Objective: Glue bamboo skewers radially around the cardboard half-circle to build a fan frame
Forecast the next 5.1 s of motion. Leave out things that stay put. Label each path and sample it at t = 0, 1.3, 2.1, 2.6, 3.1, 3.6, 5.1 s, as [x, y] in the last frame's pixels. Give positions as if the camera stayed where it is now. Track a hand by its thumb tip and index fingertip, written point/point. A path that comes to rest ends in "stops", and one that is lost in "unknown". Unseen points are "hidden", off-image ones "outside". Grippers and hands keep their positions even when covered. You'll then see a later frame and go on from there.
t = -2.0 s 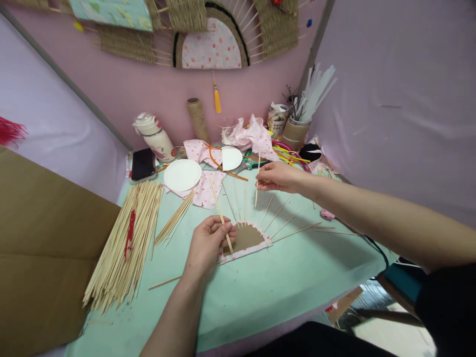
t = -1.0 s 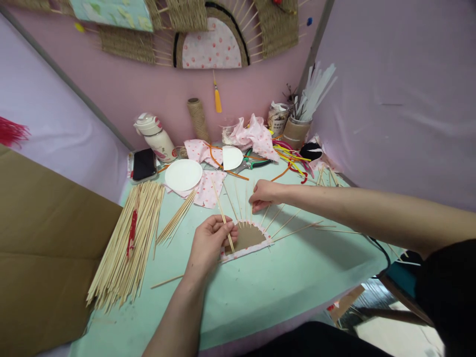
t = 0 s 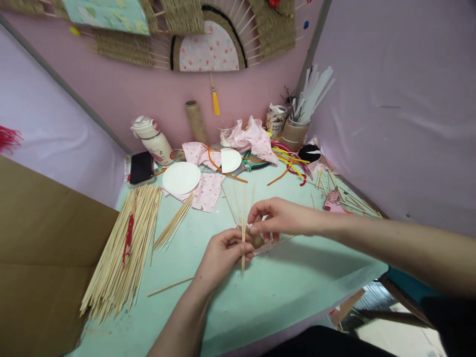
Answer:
thin bamboo skewer: [252, 199] [252, 199] [252, 199] [246, 206] [245, 206] [257, 204] [257, 204]
thin bamboo skewer: [245, 230] [261, 207] [257, 208] [255, 211] [255, 211] [268, 209] [271, 208]
thin bamboo skewer: [243, 234] [228, 229] [228, 230] [225, 228] [224, 227] [225, 224] [225, 220]
thin bamboo skewer: [276, 220] [276, 220] [276, 220] [276, 220] [276, 220] [276, 220] [291, 224]
left hand: [256, 244]/[252, 241] [241, 226]/[234, 228] [242, 227]/[233, 228] stops
right hand: [247, 231]/[250, 224] [257, 202]/[263, 193] [256, 206]/[259, 200] [243, 197]/[241, 198] [242, 193]/[240, 198] [274, 202]/[272, 206] [289, 208]/[288, 211]

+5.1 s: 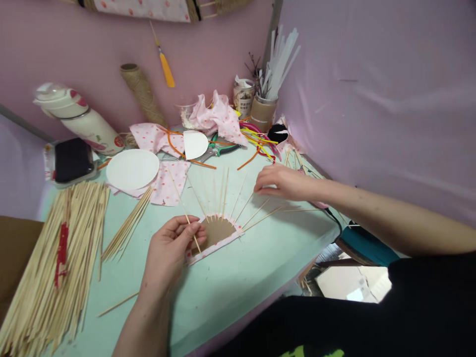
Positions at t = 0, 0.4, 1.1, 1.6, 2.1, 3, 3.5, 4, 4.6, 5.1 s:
right hand: [257, 194]/[257, 196] [263, 193]/[263, 197] [268, 204]/[269, 209] [261, 183]/[260, 187] [245, 203]/[247, 207] [251, 207]/[254, 212] [253, 204]/[254, 205] [261, 195]/[263, 199] [257, 200]/[260, 202] [261, 195]/[262, 200]

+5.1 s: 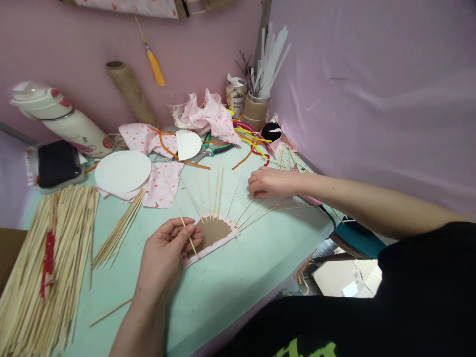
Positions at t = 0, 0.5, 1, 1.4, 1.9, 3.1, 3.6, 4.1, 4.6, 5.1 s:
right hand: [255, 195]/[257, 199] [254, 194]/[256, 198] [251, 195]/[257, 196] [252, 193]/[257, 195] [251, 192]/[256, 195] [254, 189]/[258, 193] [255, 189]/[258, 192] [260, 182]/[260, 187] [259, 186]/[262, 190] [258, 187]/[263, 191]

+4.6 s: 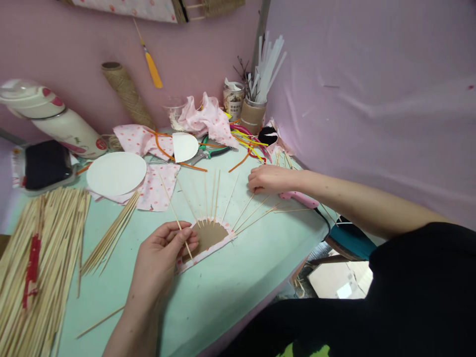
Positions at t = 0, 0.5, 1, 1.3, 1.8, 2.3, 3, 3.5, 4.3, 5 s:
thin bamboo skewer: [177, 220] [177, 221] [178, 222] [178, 220] [178, 221] [178, 220] [218, 246] [229, 204] [236, 205] [237, 205]
left hand: [196, 227]/[187, 227] [196, 226]/[187, 227] [196, 225]/[188, 227] [196, 226]/[188, 227] [196, 226]/[188, 227] [196, 226]/[188, 227] [227, 260]/[222, 262] [209, 235]/[209, 237] stops
right hand: [255, 190]/[258, 193] [255, 190]/[260, 194] [256, 191]/[260, 195] [256, 191]/[260, 195] [256, 192]/[260, 196] [262, 154]/[261, 159] [229, 232]/[224, 232] [234, 194]/[235, 197] [238, 199]/[239, 201] [238, 200]/[240, 202]

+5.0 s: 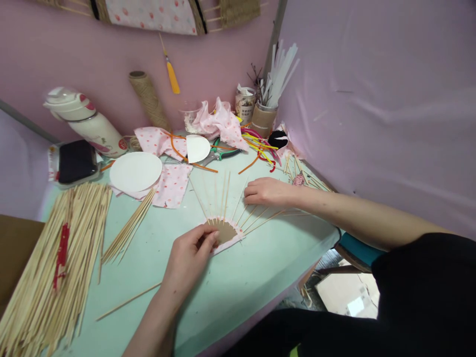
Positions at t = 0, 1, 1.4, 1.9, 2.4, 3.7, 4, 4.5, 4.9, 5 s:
left hand: [216, 233]/[219, 235] [216, 231]/[217, 236] [222, 238]/[227, 240] [222, 240]/[233, 234] [220, 239]/[234, 234] [220, 239]/[232, 233] [216, 237]/[226, 233] stops
right hand: [247, 201]/[249, 203] [256, 174]/[254, 176] [264, 175]/[259, 178] [268, 175]/[261, 179] [269, 176]/[259, 181] [267, 173]/[257, 177] [253, 171]/[247, 175] [240, 171]/[237, 171] [237, 166]/[231, 169] [237, 167]/[229, 171]

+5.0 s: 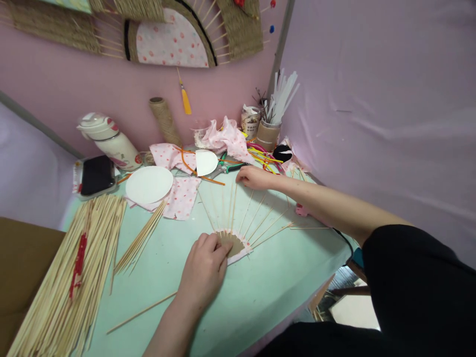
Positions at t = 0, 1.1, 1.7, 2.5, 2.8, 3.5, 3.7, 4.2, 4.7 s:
right hand: [244, 179]/[237, 183] [250, 181]/[241, 185] [256, 179]/[247, 181] [250, 182]/[250, 185] [248, 185]/[249, 189] [240, 202]/[246, 204] [239, 200]/[246, 201] [241, 202]/[245, 203] [243, 194]/[244, 196]

